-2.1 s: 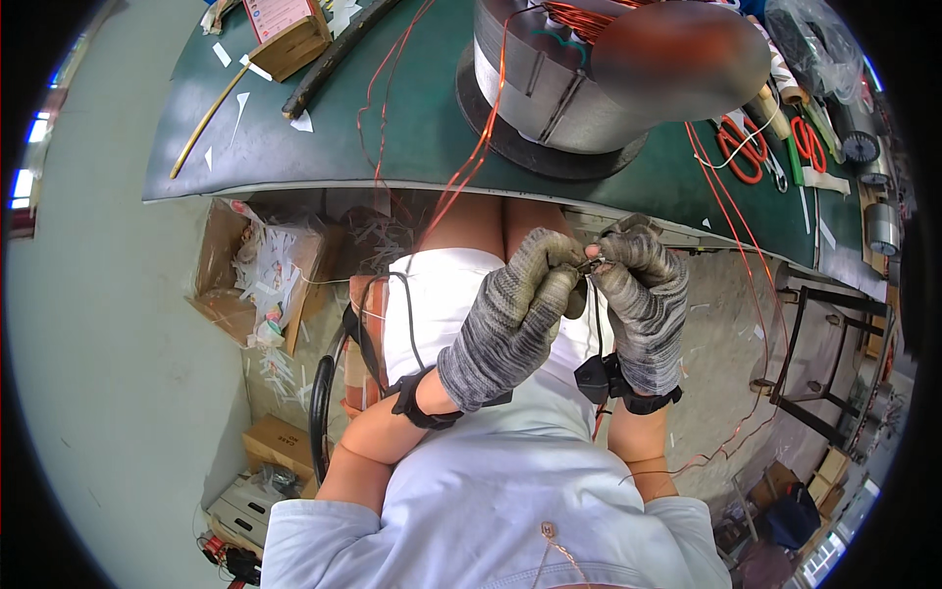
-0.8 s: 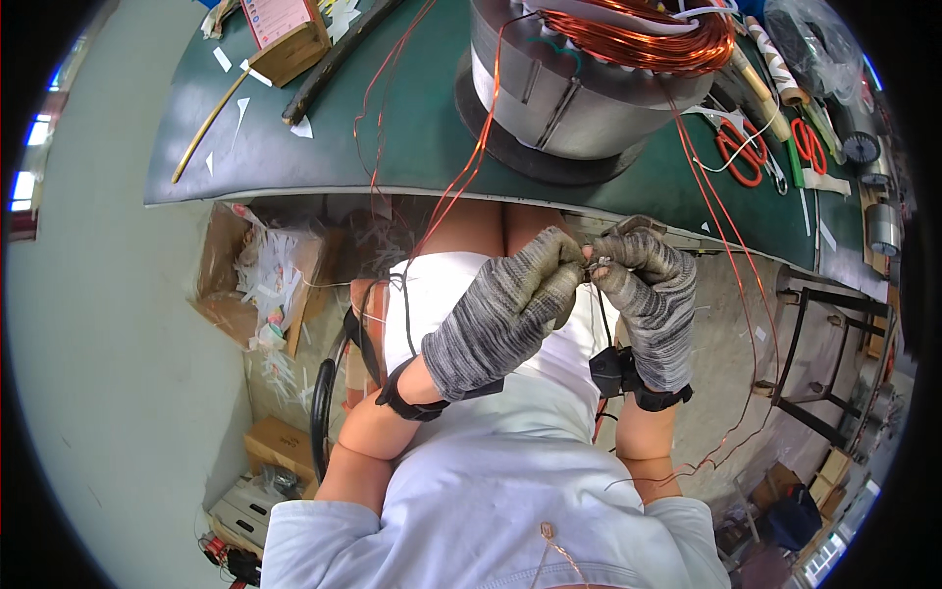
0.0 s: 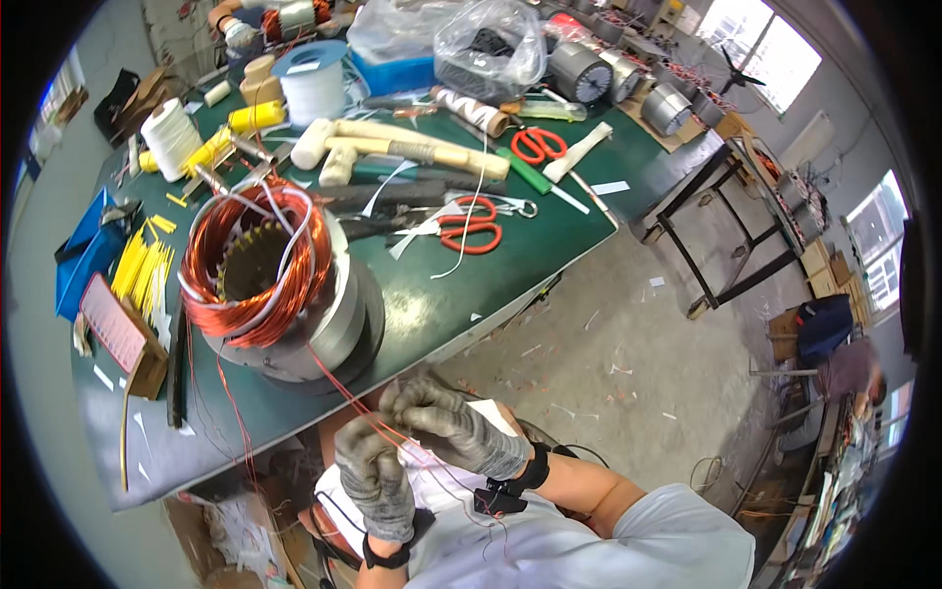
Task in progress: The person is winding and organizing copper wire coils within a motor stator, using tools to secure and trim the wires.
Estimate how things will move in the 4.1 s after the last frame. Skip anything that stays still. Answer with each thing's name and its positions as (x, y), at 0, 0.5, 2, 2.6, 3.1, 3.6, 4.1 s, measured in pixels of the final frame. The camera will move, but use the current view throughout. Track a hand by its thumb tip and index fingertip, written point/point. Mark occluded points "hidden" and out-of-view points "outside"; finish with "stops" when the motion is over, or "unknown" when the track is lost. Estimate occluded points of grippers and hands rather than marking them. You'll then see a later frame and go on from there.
white binding string: (419, 464) (567, 414) (325, 507) (364, 448) (412, 441) (365, 451) (371, 458)
left hand: (394, 448)/(396, 443) (193, 583)/(175, 551) (160, 562)/(163, 553) (165, 533)/(164, 522) (415, 465)/(418, 458) (365, 467)/(380, 459) (374, 472)/(376, 464)
right hand: (415, 419)/(407, 409) (610, 290)/(614, 276) (543, 336)/(530, 331) (555, 296)/(544, 291) (408, 370)/(398, 379) (412, 455)/(405, 442) (396, 464)/(388, 458)

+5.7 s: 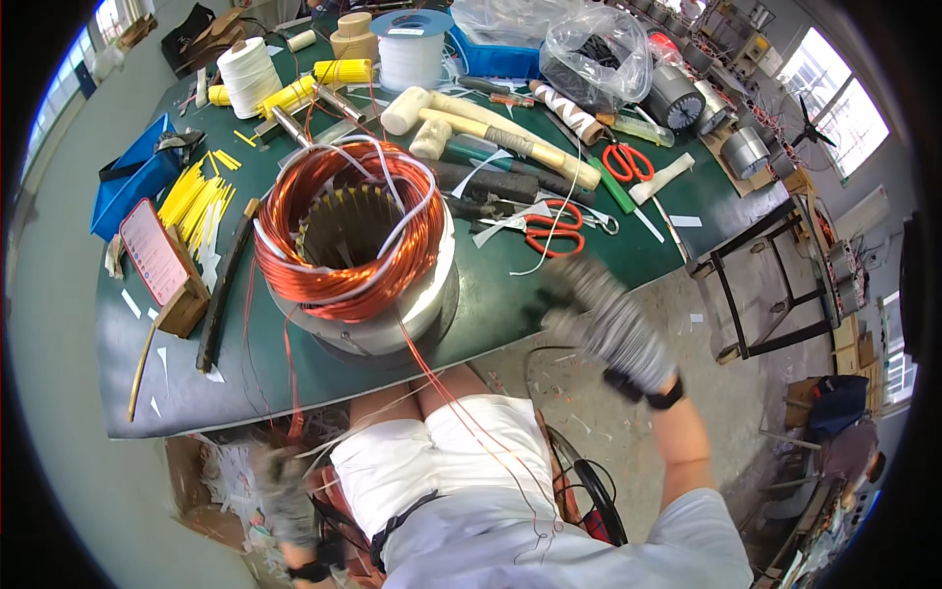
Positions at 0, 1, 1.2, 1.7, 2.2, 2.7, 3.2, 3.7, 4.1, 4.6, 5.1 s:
white binding string: (361, 424) hidden hidden (289, 495) (280, 484) (277, 489) (279, 487) (279, 486) (277, 487) (281, 480) hidden
red lighter: (511, 100) (525, 280) (527, 318) (283, 478) (281, 472) (281, 488) (293, 478) (286, 481) (275, 477) (272, 459) (242, 291)
left hand: (288, 467)/(285, 458) (354, 443)/(358, 443) (325, 457)/(335, 453) (285, 505)/(285, 476) (284, 497)/(279, 490) (283, 500)/(274, 492) (284, 498)/(278, 489) (283, 497)/(278, 489) (280, 497)/(277, 488) (280, 491)/(279, 480) (212, 504)/(208, 472)
right hand: (551, 318)/(550, 286) (567, 108)/(551, 85) (541, 321)/(525, 300) (299, 489)/(301, 484) (271, 450)/(304, 474) (279, 479)/(301, 477) (294, 468)/(310, 470) (298, 482)/(283, 469) (273, 453)/(299, 471) (293, 446)/(265, 442) (273, 484)/(251, 459)

